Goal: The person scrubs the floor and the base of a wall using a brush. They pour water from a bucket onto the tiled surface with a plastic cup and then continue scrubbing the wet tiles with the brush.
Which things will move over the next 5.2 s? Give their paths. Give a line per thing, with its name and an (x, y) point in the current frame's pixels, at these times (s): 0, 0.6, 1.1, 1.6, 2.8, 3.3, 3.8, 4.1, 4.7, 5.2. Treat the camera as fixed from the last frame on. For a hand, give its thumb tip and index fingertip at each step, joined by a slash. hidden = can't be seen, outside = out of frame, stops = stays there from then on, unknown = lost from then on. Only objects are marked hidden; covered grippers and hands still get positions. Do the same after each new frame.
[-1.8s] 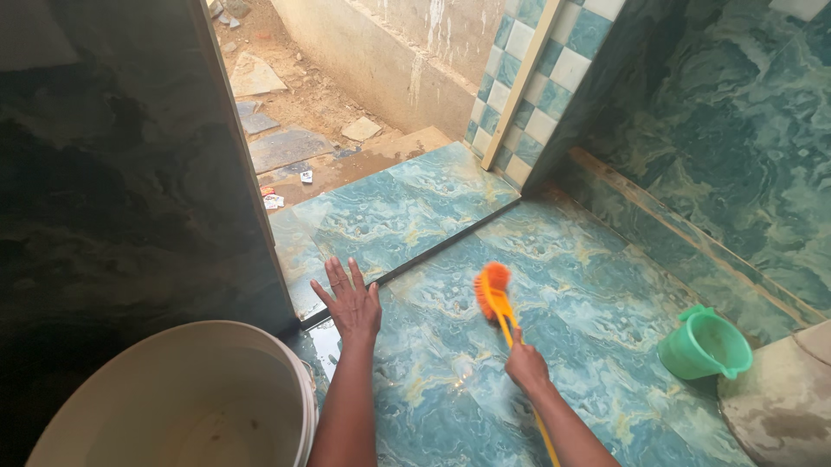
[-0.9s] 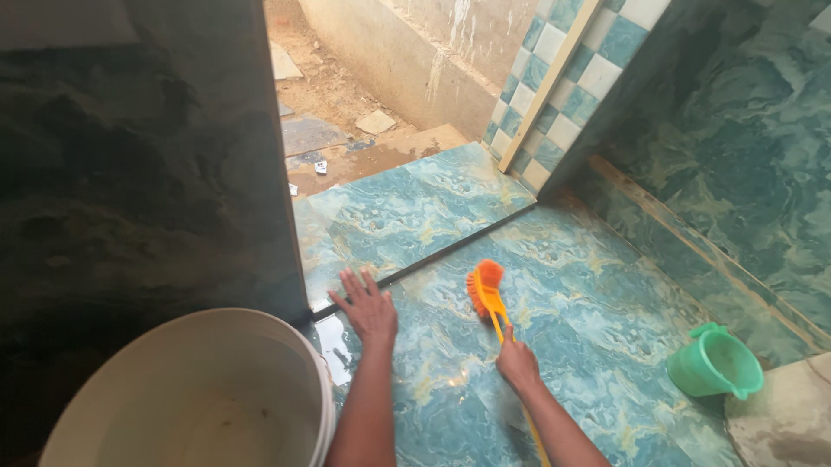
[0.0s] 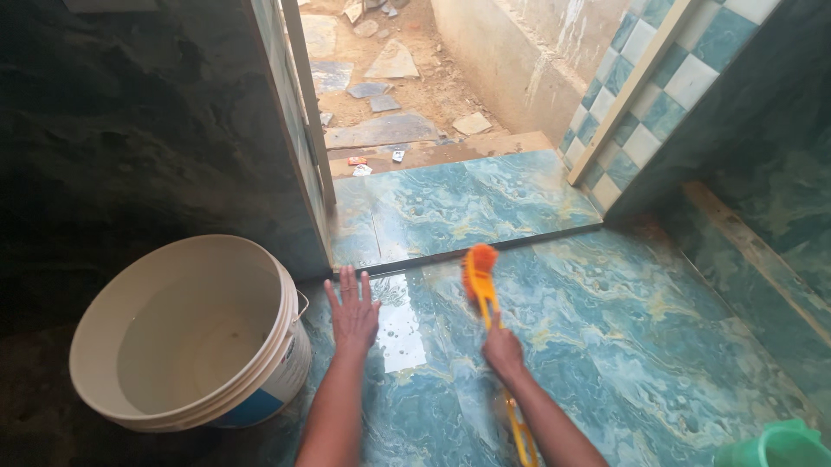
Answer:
orange long-handled scrub brush: (491, 315) (472, 316) (384, 349) (476, 313) (408, 376) (487, 333) (436, 393) (531, 385) (435, 408) (457, 435)
left hand: (379, 301)/(363, 272) (363, 309)/(352, 277) (350, 309)/(345, 278) (347, 318)/(349, 284) (353, 360)/(360, 325) (345, 381)/(355, 346) (353, 368)/(357, 335) (352, 367)/(361, 334) (356, 368)/(362, 333) (359, 363)/(364, 325)
right hand: (491, 337)/(501, 307) (482, 340)/(479, 307) (403, 371)/(395, 341) (480, 334)/(485, 305) (436, 398)/(414, 362) (491, 360)/(495, 318) (451, 424)/(443, 382) (523, 420)/(541, 378) (446, 442)/(448, 401) outside/(470, 432)

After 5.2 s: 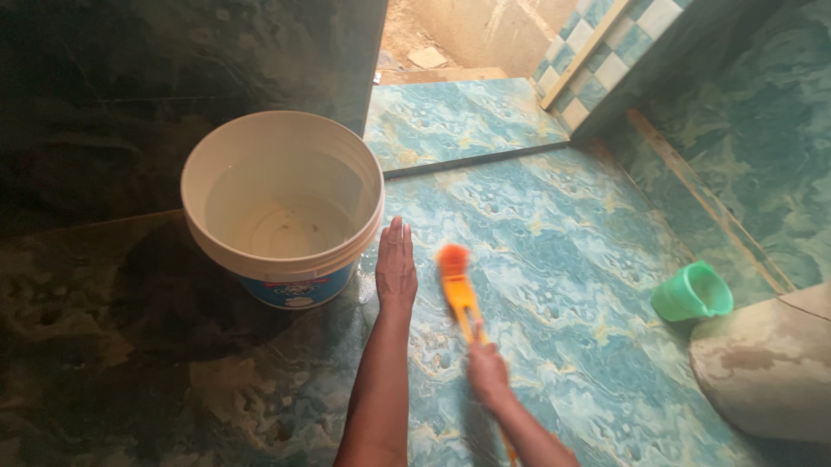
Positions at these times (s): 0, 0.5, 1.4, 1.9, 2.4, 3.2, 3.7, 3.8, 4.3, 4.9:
orange long-handled scrub brush: (470, 324) (521, 341) (475, 324) (376, 357) (418, 319) (388, 340) (279, 402) (296, 378) (288, 369) (315, 337)
left hand: (400, 258)/(405, 224) (410, 279)/(404, 246) (368, 299)/(364, 262) (343, 317)/(339, 279) (265, 391)/(253, 347) (213, 382)/(178, 345) (154, 464)/(112, 422) outside/(48, 465) (115, 438)/(63, 402) (119, 412)/(74, 378)
right hand: (480, 354)/(481, 320) (526, 370)/(533, 335) (481, 349)/(487, 319) (395, 385)/(392, 347) (423, 347)/(431, 312) (401, 373)/(403, 333) (310, 420)/(288, 385) (324, 397)/(302, 361) (304, 390)/(290, 355) (341, 358)/(326, 325)

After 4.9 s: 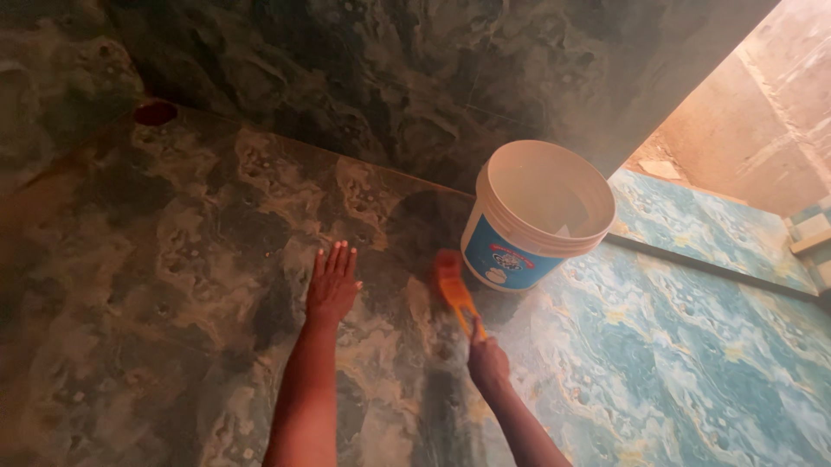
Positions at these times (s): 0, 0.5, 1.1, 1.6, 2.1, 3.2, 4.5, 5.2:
orange long-handled scrub brush: (470, 322) (395, 343) (472, 309) (441, 315) (432, 292) (454, 313) (438, 318) (475, 314)
white bucket with blue label: (535, 215) (535, 215) (535, 215) (535, 215) (513, 217) (561, 242) (586, 253) (593, 262)
left hand: (360, 281)/(353, 247) (364, 276)/(352, 242) (350, 277)/(345, 239) (439, 273)/(437, 231) (578, 249)/(563, 215) (558, 304)/(565, 297) (608, 312)/(605, 314) (639, 313)/(640, 318)
right hand: (480, 350)/(483, 318) (406, 383)/(411, 343) (500, 339)/(485, 298) (461, 344)/(450, 308) (436, 321)/(432, 307) (455, 343)/(456, 330) (454, 350)/(455, 334) (483, 347)/(488, 320)

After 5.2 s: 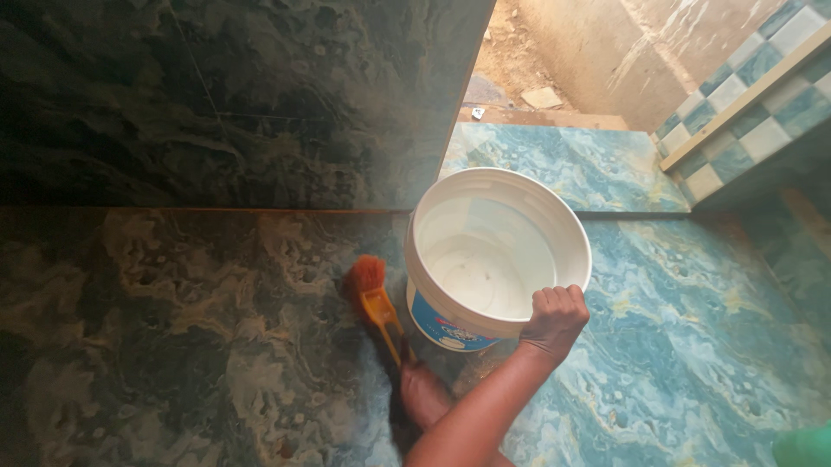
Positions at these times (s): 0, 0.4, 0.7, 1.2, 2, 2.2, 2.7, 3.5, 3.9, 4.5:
orange long-handled scrub brush: (395, 341) (399, 348) (402, 348) (422, 343) (421, 270) (404, 277) (324, 280) (321, 329) (409, 355) (401, 385)
white bucket with blue label: (492, 259) (497, 247) (492, 241) (501, 249) stops
left hand: (559, 301)/(561, 309) (582, 266)/(582, 267) (575, 266)/(567, 250) (460, 278)/(481, 257) (186, 310)/(217, 282) (175, 317)/(204, 285) (182, 319)/(206, 288) (185, 320)/(205, 289) (174, 322)/(196, 293) (193, 327)/(220, 300)
right hand: (414, 375)/(410, 344) (415, 380)/(415, 340) (421, 379)/(421, 343) (440, 373)/(437, 338) (412, 290)/(434, 269) (394, 293)/(419, 270) (322, 290)/(333, 287) (329, 358)/(334, 321) (396, 385)/(425, 348) (395, 421)/(419, 379)

